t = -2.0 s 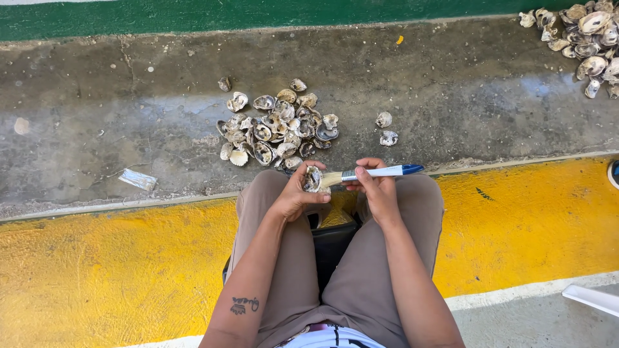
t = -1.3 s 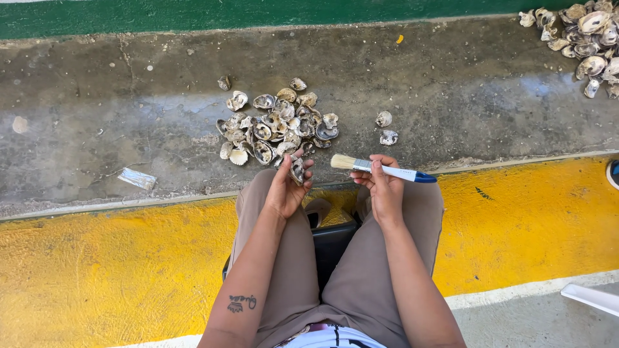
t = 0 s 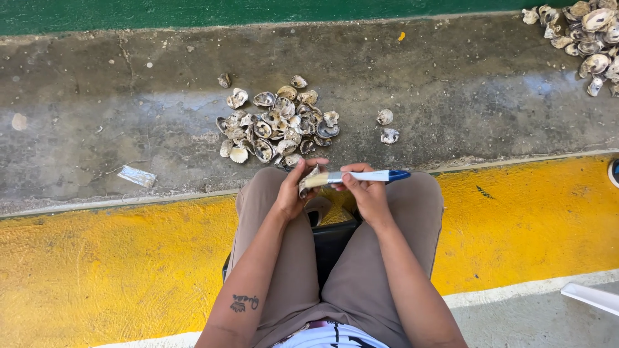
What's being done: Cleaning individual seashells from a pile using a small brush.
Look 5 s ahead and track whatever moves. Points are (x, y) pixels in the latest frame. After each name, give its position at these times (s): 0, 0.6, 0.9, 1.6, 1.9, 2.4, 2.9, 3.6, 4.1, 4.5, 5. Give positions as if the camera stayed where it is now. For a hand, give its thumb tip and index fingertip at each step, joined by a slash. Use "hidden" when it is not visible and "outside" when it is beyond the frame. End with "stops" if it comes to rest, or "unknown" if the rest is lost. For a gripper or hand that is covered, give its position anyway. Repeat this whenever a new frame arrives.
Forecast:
white paintbrush with blue tip: (356, 177) (352, 181) (359, 179) (374, 173) (368, 183) (357, 185) (351, 193) (354, 187) (349, 186) (350, 189) (346, 192)
large gray clustered oyster shell: (309, 183) (302, 182) (301, 178) (309, 169) (314, 171) (318, 173) (316, 171) stops
left hand: (301, 159)/(325, 162) (286, 152)/(322, 155) (284, 153)/(318, 153) (322, 185)/(313, 146) (324, 190)/(317, 153) (331, 190)/(318, 161) (329, 188)/(316, 158) (328, 188)/(316, 159) (327, 184)/(315, 157) stops
right hand: (346, 175)/(344, 171) (340, 183)/(337, 173) (344, 177)/(343, 168) (361, 169)/(364, 157) (354, 181)/(352, 176) (343, 183)/(343, 177) (337, 188)/(336, 179) (340, 181)/(340, 172) (337, 179)/(338, 169) (339, 184)/(338, 172) (335, 189)/(335, 177)

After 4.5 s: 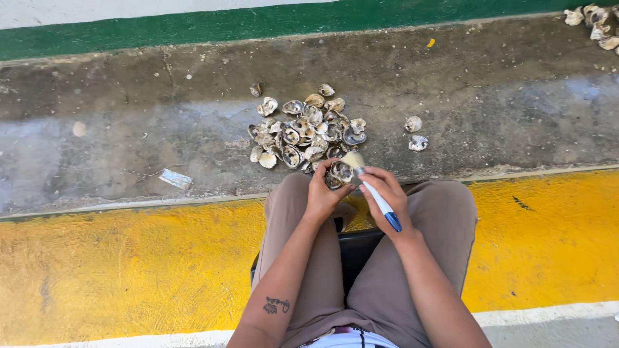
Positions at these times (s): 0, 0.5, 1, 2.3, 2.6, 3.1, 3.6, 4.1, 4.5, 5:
white paintbrush with blue tip: (373, 192) (370, 196) (367, 196) (366, 195) (383, 181) (385, 178) (380, 180) (395, 175) (393, 174) (365, 190)
large gray clustered oyster shell: (339, 174) (337, 173) (335, 171) (334, 162) (326, 161) (328, 162) (330, 165) (329, 164) (328, 164) (337, 166)
left hand: (353, 186)/(337, 161) (351, 186)/(335, 159) (351, 183)/(334, 159) (315, 158)/(326, 146) (314, 159)/(318, 145) (316, 160)/(321, 144) (321, 164)/(328, 151) (317, 162)/(326, 155) (311, 159)/(330, 163) (320, 160)/(341, 167)
right hand: (363, 187)/(362, 175) (358, 192)/(359, 180) (356, 192)/(355, 180) (352, 195)/(350, 186) (372, 177)/(370, 168) (376, 171)/(372, 165) (374, 175)/(367, 169) (396, 169)/(387, 162) (389, 166)/(383, 161) (351, 189)/(350, 179)

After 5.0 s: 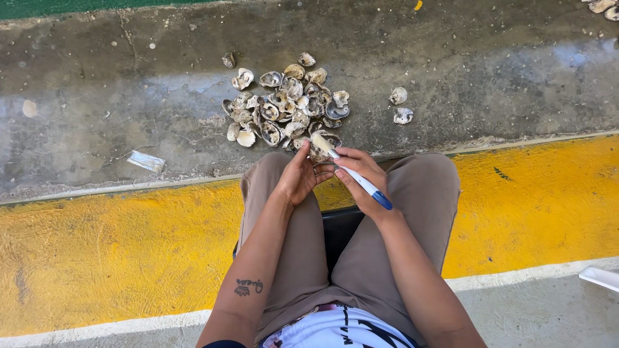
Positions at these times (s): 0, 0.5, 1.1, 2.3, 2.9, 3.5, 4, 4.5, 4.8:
white paintbrush with blue tip: (352, 172) (351, 174) (366, 159) (388, 112) (348, 143) (384, 144) (390, 138) (380, 139) (373, 148)
small white spotted shell: (402, 116) (402, 116) (402, 116) (387, 124) (327, 153) stops
left hand: (305, 141)/(328, 148) (303, 142)/(325, 146) (292, 144)/(291, 134) (283, 145)/(291, 134) (318, 150)/(327, 143) (326, 160)/(324, 142) (332, 165)/(329, 145) stops
right hand: (338, 172)/(336, 161) (336, 173)/(336, 161) (349, 156)/(351, 154) (392, 129)/(392, 125) (336, 156)/(329, 141) (406, 130)/(381, 133) (394, 126)/(382, 135) (385, 129)/(374, 134) (379, 135)/(367, 143)

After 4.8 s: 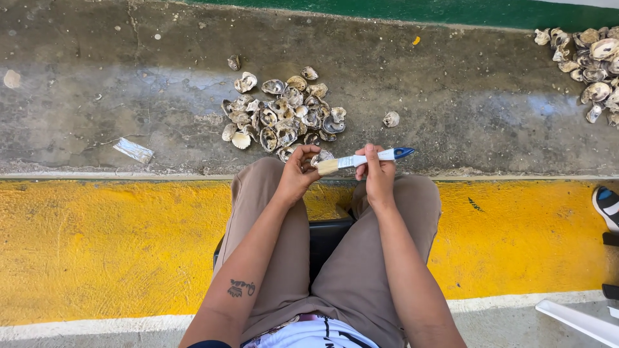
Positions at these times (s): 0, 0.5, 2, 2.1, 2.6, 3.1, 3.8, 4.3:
small white spotted shell: (323, 158) (316, 160) (305, 154) (304, 154) (305, 152) (312, 157) (314, 161) (313, 164)
left hand: (323, 174)/(318, 151) (322, 173)/(318, 150) (297, 147)/(313, 153) (296, 147)/(314, 154) (293, 147)/(311, 153) (304, 152)/(309, 161) (306, 153)/(311, 164) (308, 156)/(317, 162)
right hand: (372, 147)/(360, 154) (368, 149)/(356, 156) (371, 154)/(361, 148) (365, 156)/(352, 156) (372, 151)/(360, 148) (360, 151)/(349, 152) (372, 147)/(362, 148) (369, 149)/(360, 150)

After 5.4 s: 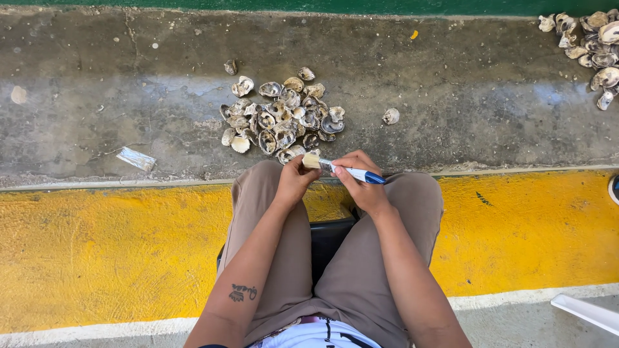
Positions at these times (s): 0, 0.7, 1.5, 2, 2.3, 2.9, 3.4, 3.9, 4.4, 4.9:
white paintbrush with blue tip: (343, 170) (351, 163) (362, 160) (370, 157) (362, 161) (359, 162) (340, 169) (348, 172) (349, 170) (356, 162)
small white spotted shell: (309, 163) (311, 159) (308, 157) (312, 159) (311, 162) (311, 152) (309, 153) (304, 149) stops
left hand: (320, 172)/(318, 163) (320, 171)/(316, 164) (312, 164)/(309, 155) (312, 164)/(311, 157) (313, 166)/(312, 159) (315, 165)/(310, 161) (309, 164)/(304, 153) (306, 161)/(307, 152) (307, 159)/(307, 152) (302, 157)/(298, 160)
right hand: (338, 170)/(334, 166) (344, 165)/(342, 157) (360, 157)/(355, 153) (370, 151)/(365, 149) (362, 156)/(356, 156) (354, 157)/(350, 157) (336, 174)/(333, 168) (345, 179)/(340, 171) (345, 177)/(341, 172) (347, 169)/(345, 164)

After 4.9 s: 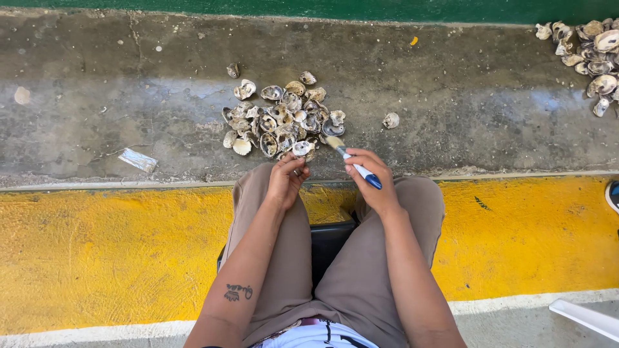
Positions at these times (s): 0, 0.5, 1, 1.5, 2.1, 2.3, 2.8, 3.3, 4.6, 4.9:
white paintbrush with blue tip: (355, 163) (355, 164) (351, 167) (352, 167) (353, 168) (362, 161) (354, 167) (351, 164) (360, 160) (370, 157)
small white spotted shell: (302, 148) (302, 150) (302, 148) (303, 148) (305, 150) (308, 149) (305, 149) (306, 149) (305, 166) (308, 161)
left hand: (300, 159)/(297, 161) (301, 160)/(298, 163) (300, 159)/(297, 161) (301, 159)/(302, 160) (305, 160)/(307, 159) (307, 160)/(309, 159) (304, 159)/(304, 159) (304, 159)/(304, 155) (314, 167)/(310, 162) (314, 167)/(306, 163)
right hand: (346, 170)/(344, 166) (347, 170)/(345, 167) (347, 174)/(346, 172) (346, 175)/(346, 173) (348, 172)/(347, 171) (357, 166)/(354, 165) (350, 172)/(347, 168) (346, 171)/(343, 166) (358, 158)/(356, 155) (375, 153)/(373, 151)

